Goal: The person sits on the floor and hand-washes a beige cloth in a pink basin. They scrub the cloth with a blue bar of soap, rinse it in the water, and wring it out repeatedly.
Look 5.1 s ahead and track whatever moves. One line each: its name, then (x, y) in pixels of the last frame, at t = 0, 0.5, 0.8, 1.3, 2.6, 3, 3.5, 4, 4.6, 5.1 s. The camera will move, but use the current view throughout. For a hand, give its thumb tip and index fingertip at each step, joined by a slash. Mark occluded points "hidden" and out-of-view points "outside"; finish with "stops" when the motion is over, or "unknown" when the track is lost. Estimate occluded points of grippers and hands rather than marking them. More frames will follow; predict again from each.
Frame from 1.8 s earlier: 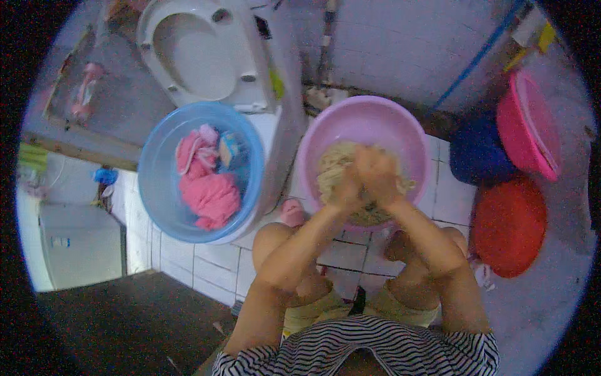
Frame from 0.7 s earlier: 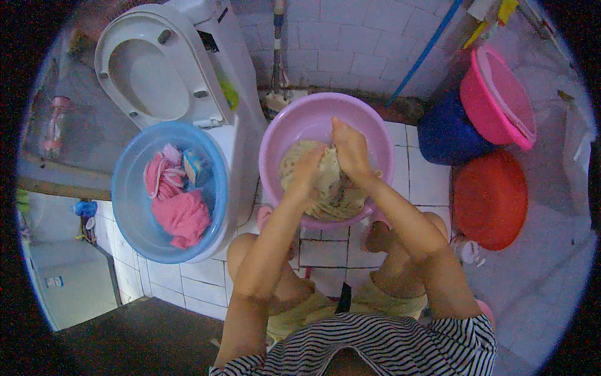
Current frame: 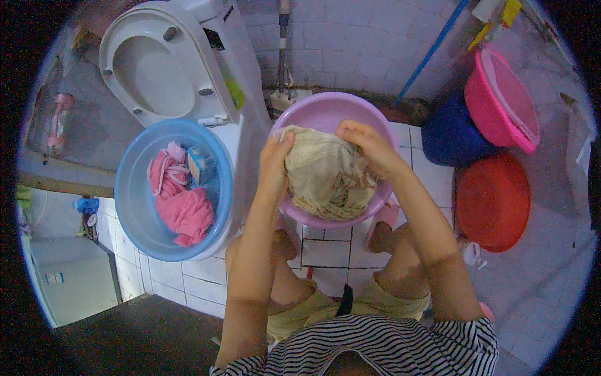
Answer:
beige cloth garment: (329, 173) (333, 172) (334, 171) (330, 175) (342, 177) (320, 177) (330, 180) (333, 179) (324, 178) (333, 175)
left hand: (289, 133)/(296, 128) (309, 142)/(308, 134) (306, 138)/(303, 132) (313, 139)/(313, 136) (316, 147)/(327, 147) (330, 162)/(344, 160) (330, 156)/(341, 159) (302, 139)/(310, 143) (277, 132)/(284, 133) (326, 158)/(316, 130)
right hand: (337, 135)/(336, 140) (334, 127)/(329, 129) (335, 125)/(329, 124) (331, 131)/(327, 128) (311, 159)/(317, 162) (317, 153)/(325, 162) (338, 125)/(341, 142) (340, 117)/(339, 137) (315, 150)/(313, 147) (327, 126)/(314, 136)

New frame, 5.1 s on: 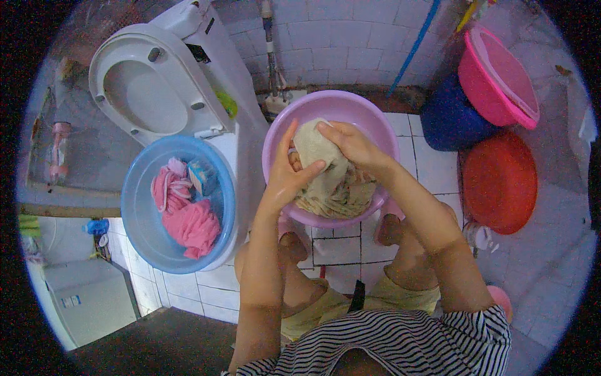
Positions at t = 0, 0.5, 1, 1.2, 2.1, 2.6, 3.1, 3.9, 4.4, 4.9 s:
left hand: (322, 158)/(309, 131) (282, 140)/(285, 140) (293, 140)/(306, 142) (317, 155)/(330, 154) (294, 140)/(306, 139) (282, 155)/(285, 130) (292, 168)/(291, 127) (311, 155)/(308, 141) (304, 150)/(309, 148) (303, 157)/(312, 152)
right hand: (320, 126)/(308, 137) (321, 162)/(320, 150) (315, 172)/(313, 168) (321, 152)/(323, 151) (331, 122)/(330, 132) (327, 138)/(326, 137) (328, 141)/(326, 136) (325, 137)/(323, 132) (326, 127)/(321, 124) (335, 115)/(329, 116)

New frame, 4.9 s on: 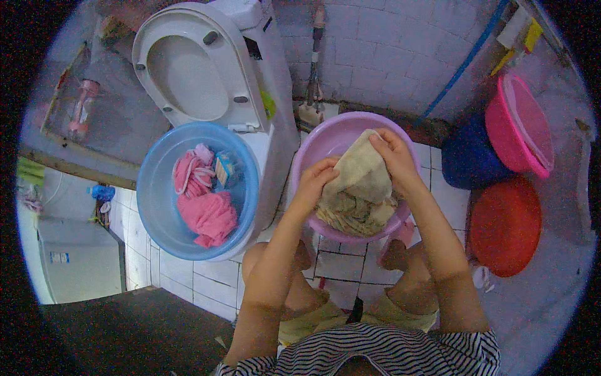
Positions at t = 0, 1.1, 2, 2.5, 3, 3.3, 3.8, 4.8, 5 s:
beige cloth garment: (358, 186) (361, 187) (354, 197) (353, 196) (349, 195) (351, 193) (344, 192) (360, 186) (360, 189)
left hand: (335, 172)/(343, 168) (356, 190)/(349, 176) (333, 161)/(342, 161) (343, 171)/(348, 163) (340, 161)/(353, 160) (355, 172)/(369, 173) (354, 173)/(370, 172) (332, 158)/(341, 159) (352, 167)/(353, 168)
right hand: (371, 138)/(365, 137) (382, 135)/(375, 132) (364, 166)/(360, 151) (361, 165)/(366, 160) (350, 169)/(353, 174) (357, 161)/(357, 159) (347, 170)/(347, 175) (377, 141)/(370, 142) (377, 141)/(368, 143)

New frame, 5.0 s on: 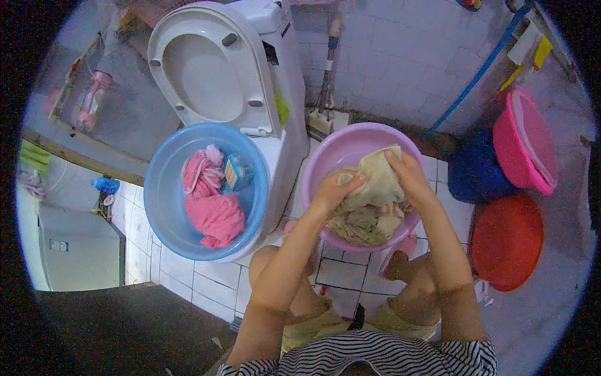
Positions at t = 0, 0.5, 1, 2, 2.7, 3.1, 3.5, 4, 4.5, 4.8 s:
beige cloth garment: (369, 199) (365, 202) (367, 208) (363, 207) (364, 203) (355, 202) (361, 206) (361, 203) (358, 196) (352, 187)
left hand: (363, 177)/(363, 178) (352, 185)/(356, 175) (368, 181)/(364, 174) (364, 171)/(361, 169) (350, 163)/(357, 165) (360, 186)/(370, 186) (363, 182)/(378, 184) (345, 181)/(357, 182) (339, 170)/(351, 168) (333, 170)/(345, 162)
right hand: (388, 152)/(379, 154) (386, 151)/(373, 160) (372, 160)/(365, 163) (374, 160)/(374, 163) (369, 161)/(368, 161) (362, 167)/(363, 177) (371, 156)/(372, 163) (363, 165)/(365, 163) (344, 204)/(348, 193) (339, 216)/(337, 201)

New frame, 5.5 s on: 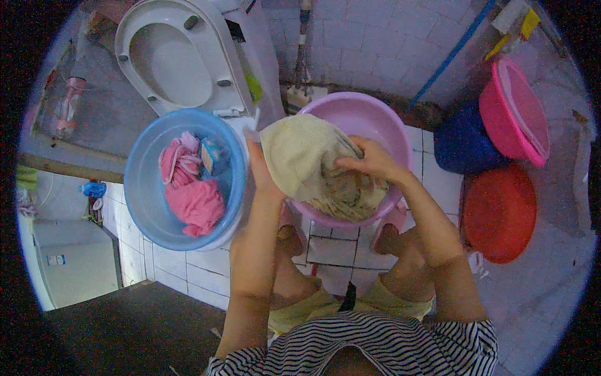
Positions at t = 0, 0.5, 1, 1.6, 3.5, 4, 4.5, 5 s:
beige cloth garment: (321, 167) (345, 175) (344, 173) (344, 180) (351, 171) (343, 175) (342, 183) (351, 178)
left hand: (257, 133)/(294, 124) (332, 168)/(323, 156) (319, 140)/(327, 134) (335, 150)/(345, 154) (326, 153)/(323, 150) (315, 131)/(325, 132) (341, 152)/(344, 152) (341, 155)/(346, 153)
right hand: (343, 157)/(340, 146) (357, 129)/(345, 138) (356, 142)/(350, 135) (332, 144)/(336, 150) (362, 133)/(357, 127) (339, 150)/(342, 135) (338, 147)/(339, 144) (332, 149)/(333, 151)

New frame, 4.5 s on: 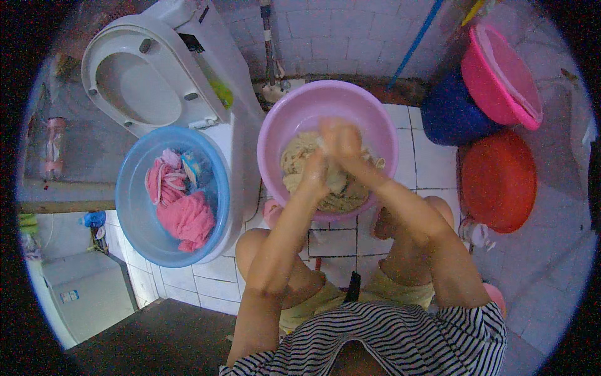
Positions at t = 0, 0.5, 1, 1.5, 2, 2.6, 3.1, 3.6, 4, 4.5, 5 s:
beige cloth garment: (331, 173) (340, 167) (331, 168) (341, 164) (335, 171) (326, 166) (330, 158) (326, 154) (325, 166) (330, 170) (329, 171)
left hand: (323, 142)/(329, 141) (326, 145)/(332, 142) (323, 137)/(333, 134) (325, 138)/(334, 136) (330, 141)/(339, 139) (273, 125)/(288, 124) (289, 141)/(298, 138) (294, 157)/(289, 122) (295, 164)/(291, 116) (309, 147)/(304, 132) (307, 143)/(302, 133)
right hand: (322, 137)/(323, 134) (314, 141)/(316, 142) (330, 115)/(336, 123) (309, 143)/(312, 142) (320, 135)/(323, 125) (325, 126)/(323, 135) (331, 107)/(323, 99) (338, 112)/(328, 108) (324, 131)/(321, 132) (324, 142)/(316, 128) (319, 138)/(313, 132)

